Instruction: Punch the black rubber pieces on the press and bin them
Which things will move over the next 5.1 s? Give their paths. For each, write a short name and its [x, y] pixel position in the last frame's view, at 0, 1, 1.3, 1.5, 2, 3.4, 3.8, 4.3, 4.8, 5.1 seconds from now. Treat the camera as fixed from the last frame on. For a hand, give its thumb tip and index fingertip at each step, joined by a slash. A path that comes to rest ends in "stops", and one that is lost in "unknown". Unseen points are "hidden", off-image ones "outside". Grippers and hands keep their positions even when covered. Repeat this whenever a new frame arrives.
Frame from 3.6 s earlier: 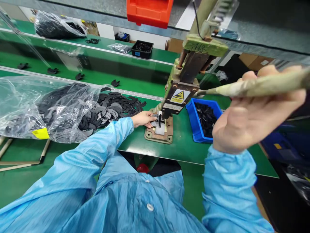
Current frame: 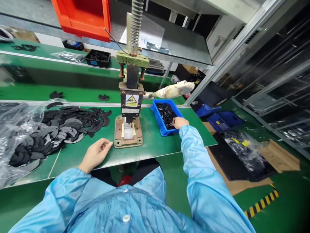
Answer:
press lever with tape-wrapped handle: [172, 91] [172, 91] [172, 91] [172, 91] [169, 91] [153, 117] stops
small black strip: hidden [133, 155] [131, 159] [130, 159] [126, 124] hidden hidden hidden hidden hidden
black curved rubber piece: hidden hidden hidden hidden hidden hidden hidden [109, 160] [119, 121] [123, 122]
left hand: [113, 144]/[110, 145] [127, 160]/[128, 153] [128, 164]/[130, 156] [127, 162]/[129, 160] [121, 126]/[125, 125] [111, 125]/[111, 121] [100, 149]/[107, 145] [100, 166]/[108, 165] [123, 122]/[117, 126] [127, 123]/[121, 124]
right hand: [170, 122]/[173, 119] [140, 151]/[140, 153] [137, 154]/[137, 156] [135, 154]/[135, 156] [176, 87]/[166, 74] [148, 138]/[152, 141] stops

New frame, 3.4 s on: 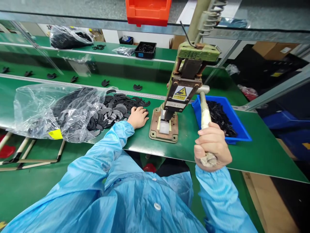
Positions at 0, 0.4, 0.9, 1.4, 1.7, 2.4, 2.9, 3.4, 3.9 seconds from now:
black curved rubber piece: hidden hidden [144, 149] [158, 116] [161, 117] [161, 120] [162, 120] [161, 120] [163, 117]
left hand: [148, 117]/[149, 114] [138, 138]/[143, 135] [136, 153]/[142, 154] [161, 117]/[155, 120] [164, 118]/[159, 119] [166, 120]/[163, 120] [165, 120]/[161, 120] [162, 115]/[158, 119] [163, 113]/[160, 116]

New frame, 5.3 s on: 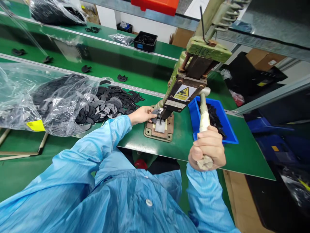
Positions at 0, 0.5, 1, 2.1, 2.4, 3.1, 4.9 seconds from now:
press lever with tape-wrapped handle: [204, 121] [205, 121] [206, 121] [271, 87] [267, 91] stops
small black strip: [161, 120] [161, 120] [161, 120] [157, 122] [152, 132] hidden hidden
black curved rubber piece: [155, 115] [157, 116] [157, 116] [150, 122] [138, 137] [153, 149] [143, 86]
left hand: [159, 116]/[154, 116] [161, 117]/[153, 115] [160, 118]/[152, 115] [157, 119]/[149, 120] [151, 130]/[142, 131] [159, 137]/[147, 142] [173, 179]/[185, 177]
right hand: [195, 146]/[196, 150] [195, 147]/[196, 150] [195, 148]/[197, 151] [257, 107]/outside [157, 139]/[159, 130] [158, 145]/[157, 142] [215, 128]/[216, 123]

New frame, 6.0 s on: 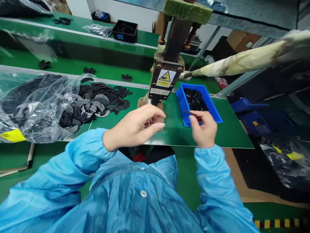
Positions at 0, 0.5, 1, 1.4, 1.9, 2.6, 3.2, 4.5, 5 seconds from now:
press lever with tape-wrapped handle: [240, 62] [240, 62] [240, 62] [240, 62] [216, 95] [190, 102] [191, 100] [192, 104] [191, 102]
small black strip: [190, 113] [153, 138] [149, 140] [147, 111] [151, 107] hidden hidden hidden [151, 109]
black curved rubber piece: hidden hidden hidden hidden hidden hidden [135, 93] [147, 107] [149, 107]
left hand: [166, 130]/[167, 120] [151, 142]/[153, 138] [154, 146]/[147, 142] [146, 111]/[145, 111] [147, 110]/[149, 110] [141, 101]/[143, 101] [133, 96]/[135, 92] [154, 109]/[146, 106] [152, 111]/[150, 109]
right hand: [192, 116]/[192, 112] [156, 141]/[153, 135] [152, 142]/[145, 137] [228, 95]/[240, 72] [220, 97]/[211, 106] [180, 126]/[183, 130] [182, 124]/[184, 129] stops

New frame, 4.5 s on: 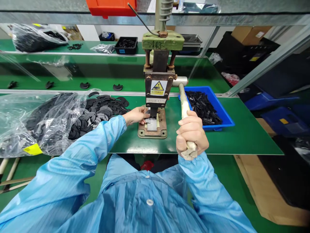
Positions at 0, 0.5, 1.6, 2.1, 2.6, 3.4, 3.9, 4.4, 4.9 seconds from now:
press lever with tape-wrapped handle: [186, 111] [184, 109] [182, 109] [181, 111] [181, 108] [181, 109] [209, 66] [223, 67] [223, 67]
small black strip: hidden [150, 118] [150, 118] [150, 118] [150, 118] [150, 118] [145, 120] [148, 140] [147, 140]
black curved rubber piece: [147, 115] [147, 115] [134, 115] [142, 115] [144, 113] [144, 114] [139, 118] [136, 139] [137, 139]
left hand: [154, 117]/[146, 115] [151, 119]/[150, 117] [139, 120]/[133, 120] [146, 114]/[142, 116] [149, 113]/[145, 114] [151, 116]/[144, 116] [147, 116]/[140, 118] [146, 136]/[139, 136] [146, 135]/[141, 134]
right hand: [178, 135]/[180, 139] [177, 135]/[180, 137] [175, 132]/[181, 135] [176, 134]/[182, 137] [176, 135]/[181, 137] [178, 135]/[183, 139] [199, 87]/[228, 56] [147, 138]/[148, 137] [149, 142]/[148, 139]

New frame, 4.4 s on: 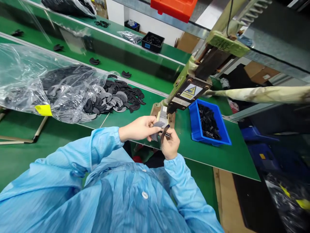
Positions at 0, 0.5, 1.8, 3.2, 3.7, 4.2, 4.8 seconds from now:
press lever with tape-wrapped handle: [257, 95] [257, 95] [257, 95] [257, 95] [257, 95] [257, 95] [285, 96]
black curved rubber piece: [159, 130] [160, 131] [164, 81] stops
small black strip: hidden hidden hidden [218, 132] [165, 144] [161, 144] [164, 115]
left hand: [166, 130]/[157, 129] [166, 130]/[157, 128] [158, 86]/[154, 86] [148, 116]/[145, 121] [162, 149]/[163, 141] [165, 149]/[157, 146] [162, 116]/[163, 117]
right hand: [160, 133]/[160, 133] [163, 137]/[162, 134] [179, 138]/[177, 135] [220, 131]/[216, 131] [169, 146]/[167, 143] [163, 147]/[160, 142] outside/[309, 73]

